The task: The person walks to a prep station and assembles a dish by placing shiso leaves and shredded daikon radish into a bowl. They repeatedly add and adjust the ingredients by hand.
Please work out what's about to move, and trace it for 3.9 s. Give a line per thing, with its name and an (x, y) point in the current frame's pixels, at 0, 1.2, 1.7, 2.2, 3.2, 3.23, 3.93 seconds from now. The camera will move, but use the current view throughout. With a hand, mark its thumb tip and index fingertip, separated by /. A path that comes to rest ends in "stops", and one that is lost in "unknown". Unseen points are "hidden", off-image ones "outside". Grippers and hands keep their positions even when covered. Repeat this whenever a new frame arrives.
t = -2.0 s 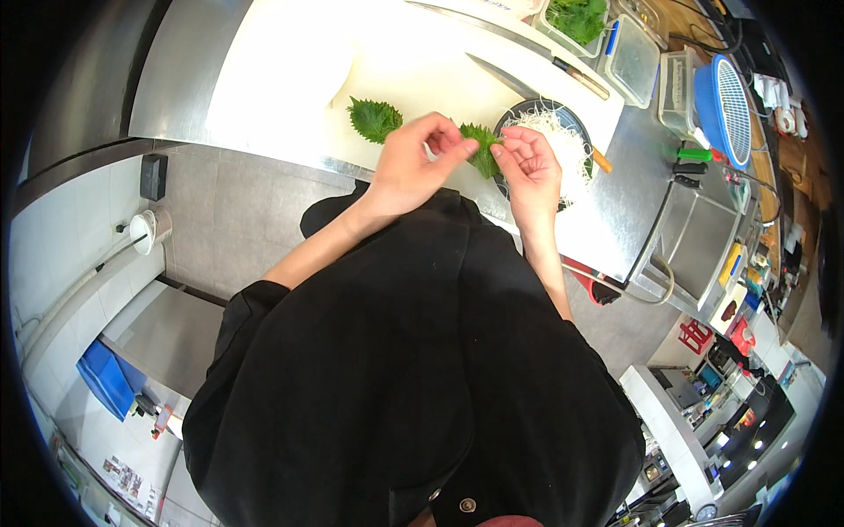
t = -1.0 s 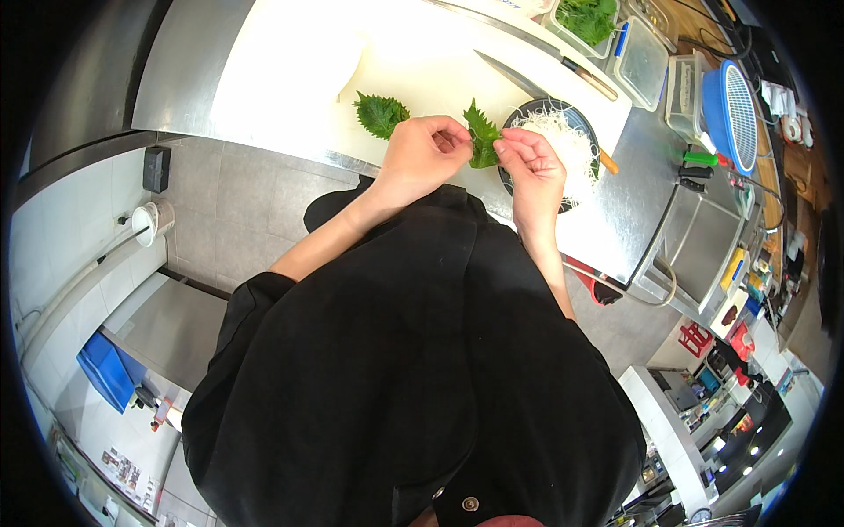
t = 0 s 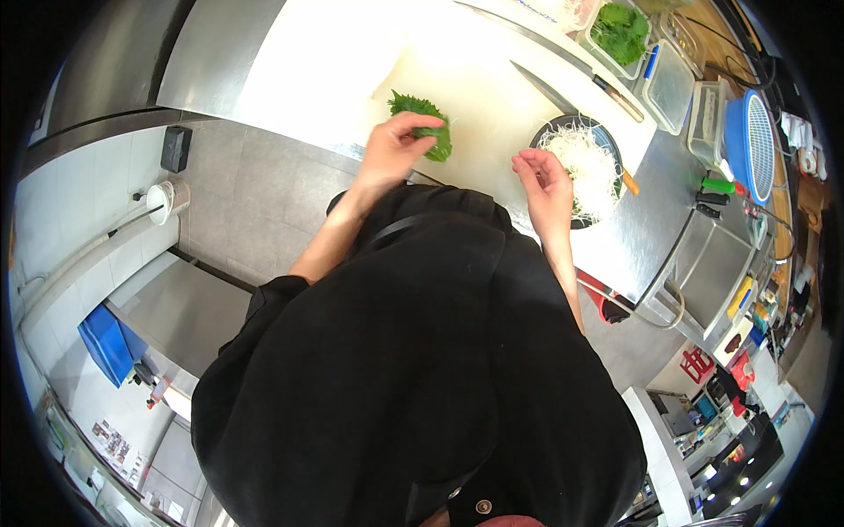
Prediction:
green shiso leaf: hidden (566, 197) (603, 190) (595, 188) hidden hidden hidden
clump of shredded daikon: (589, 171) (589, 171) (589, 171) (593, 177) (599, 185) (604, 187) (653, 111)
left hand: (430, 139)/(441, 124) (440, 132)/(441, 111) (457, 145)/(460, 131) (590, 183)/(613, 162) (410, 136)/(418, 126) (410, 137)/(417, 127) (404, 130)/(407, 117)
right hand: (518, 161)/(520, 156) (574, 206)/(573, 212) (616, 202)/(611, 202) (614, 201)/(615, 198) (609, 188)/(615, 177) (617, 189)/(623, 180) (668, 115)/(674, 97)

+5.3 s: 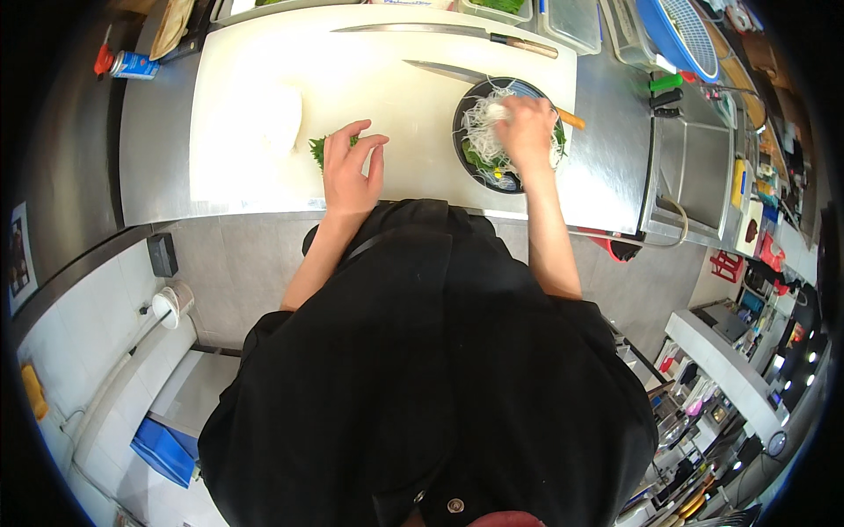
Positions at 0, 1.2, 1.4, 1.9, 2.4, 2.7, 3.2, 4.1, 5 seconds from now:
green shiso leaf: (473, 155) (473, 155) (473, 155) (473, 155) (473, 155) (473, 155) (475, 150) (479, 140) (476, 128)
clump of shredded daikon: (498, 115) outside outside hidden hidden hidden hidden hidden hidden
left hand: (377, 149)/(383, 140) (325, 165)/(322, 153) (318, 164)/(314, 152) (348, 159)/(348, 148) (465, 159)/(471, 151) (462, 153)/(464, 149) (467, 154)/(467, 149) (478, 143)/(483, 119) (343, 182)/(336, 158)
right hand: (502, 121)/(504, 104) outside outside (551, 128)/(553, 127) (532, 137)/(535, 126) (505, 175)/(502, 164) (518, 151)/(522, 149) (525, 128)/(526, 117) (486, 137)/(483, 119)

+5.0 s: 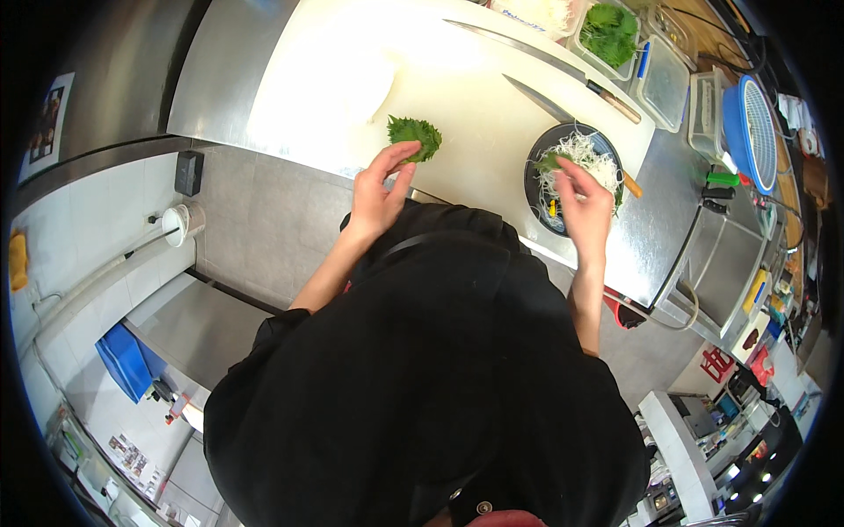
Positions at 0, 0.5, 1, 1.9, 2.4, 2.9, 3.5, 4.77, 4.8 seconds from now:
stack of shiso leaves: (414, 137) (414, 137) (419, 135) (614, 29) hidden hidden hidden hidden hidden
green shiso leaf: (550, 163) (417, 140) hidden hidden hidden hidden hidden hidden hidden
scallop shell: hidden hidden hidden (578, 214) (578, 214) (578, 214) (578, 214) (590, 230) (600, 233)
green parsley sprig: hidden (577, 206) (577, 206) (577, 206) (577, 206) (577, 206) (600, 195) stops
left hand: (412, 167)/(412, 142) (404, 179)/(397, 147) (422, 138)/(391, 124) (611, 47)/(596, 9) (432, 165)/(434, 141) (557, 202)/(575, 193) (557, 205)/(567, 199) (539, 193)/(545, 184) (537, 194)/(543, 185)
right hand: (557, 175)/(560, 158) (431, 177)/(420, 142) (482, 194)/(479, 185) (545, 239)/(550, 228) (598, 238)/(599, 233) (585, 214)/(589, 212) (609, 205)/(610, 201) (611, 245)/(605, 244) (617, 250)/(612, 249)

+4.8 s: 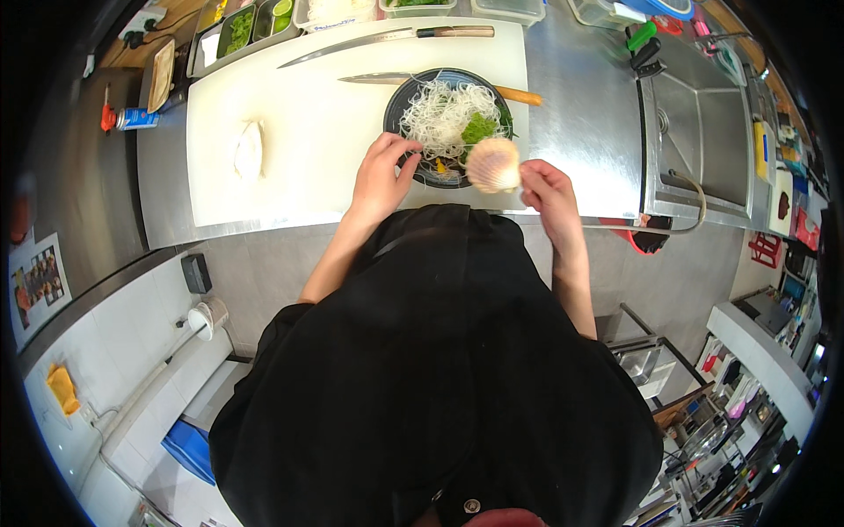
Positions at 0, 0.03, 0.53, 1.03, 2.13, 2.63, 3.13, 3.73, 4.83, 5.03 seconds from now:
green shiso leaf: hidden hidden hidden hidden (464, 166) (410, 142) (432, 34) hidden hidden hidden
scallop shell: (493, 165) (505, 162) (553, 148) (550, 159) stops
small silvery shell: hidden hidden hidden (456, 153) (461, 185) (487, 162) (527, 170) (555, 232) hidden hidden
left hand: (416, 160)/(416, 148) (414, 161)/(415, 151) (459, 169)/(460, 162) (434, 163)/(432, 155) (455, 154)/(451, 147) (397, 139)/(396, 136) (421, 26)/(419, 25) (469, 75)/(471, 68) (439, 120)/(441, 116) (368, 150)/(370, 146)
right hand: (526, 168)/(520, 170) (536, 170)/(530, 172) (551, 165)/(551, 163) (480, 167)/(479, 163) (474, 177)/(467, 177) (499, 174)/(488, 176) (535, 179)/(527, 185) (556, 240)/(547, 234) (566, 198)/(561, 192) (533, 161)/(535, 156)

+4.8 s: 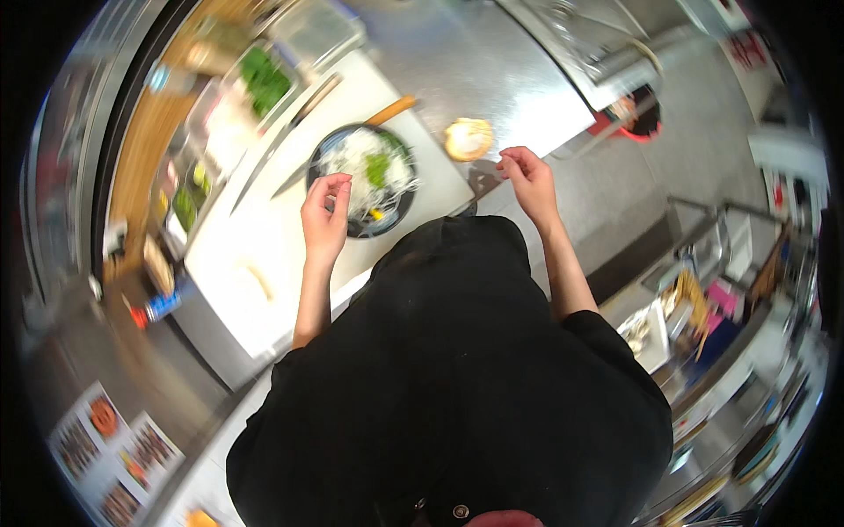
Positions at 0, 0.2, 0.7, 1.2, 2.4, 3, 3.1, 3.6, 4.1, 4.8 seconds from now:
scallop shell: (468, 138) (462, 134) (481, 152) (609, 290) hidden hidden hidden hidden hidden hidden
green parsley sprig: (377, 169) (377, 169) (377, 169) (341, 171) (455, 199) (291, 137) (269, 167) hidden hidden hidden
left hand: (346, 185)/(347, 180) (322, 241)/(322, 237) (380, 184)/(367, 164) (337, 164)/(332, 166) (373, 195)/(361, 176) (356, 271)/(339, 267) (359, 277)/(330, 275) (380, 268)/(326, 271) (374, 280)/(325, 274) (391, 183)/(360, 163)
right hand: (504, 157)/(499, 154) (453, 149)/(453, 142) (491, 143)/(497, 144) (607, 294)/(603, 292) (461, 189)/(461, 191) (285, 134)/(287, 132) (264, 162)/(266, 160) (184, 224)/(191, 222) (431, 133)/(428, 134) (389, 149)/(367, 132)

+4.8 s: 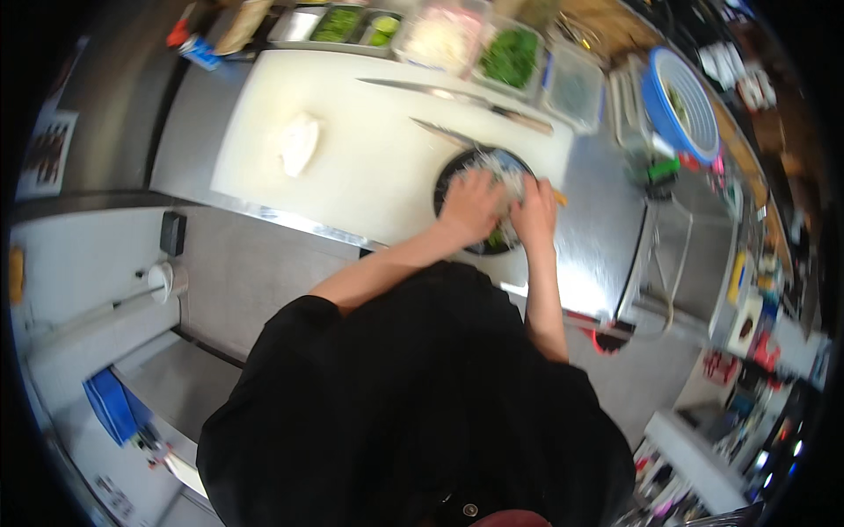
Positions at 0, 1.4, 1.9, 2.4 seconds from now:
clump of shredded daikon: (501, 179) (485, 170) (474, 161) (448, 51)
left hand: (494, 216)/(499, 182) (463, 206)/(474, 184) (451, 166)/(458, 140) (452, 68)/(452, 27)
right hand: (517, 197)/(524, 174) (503, 204)/(504, 188) (528, 234)/(530, 221) (521, 229)/(523, 217)

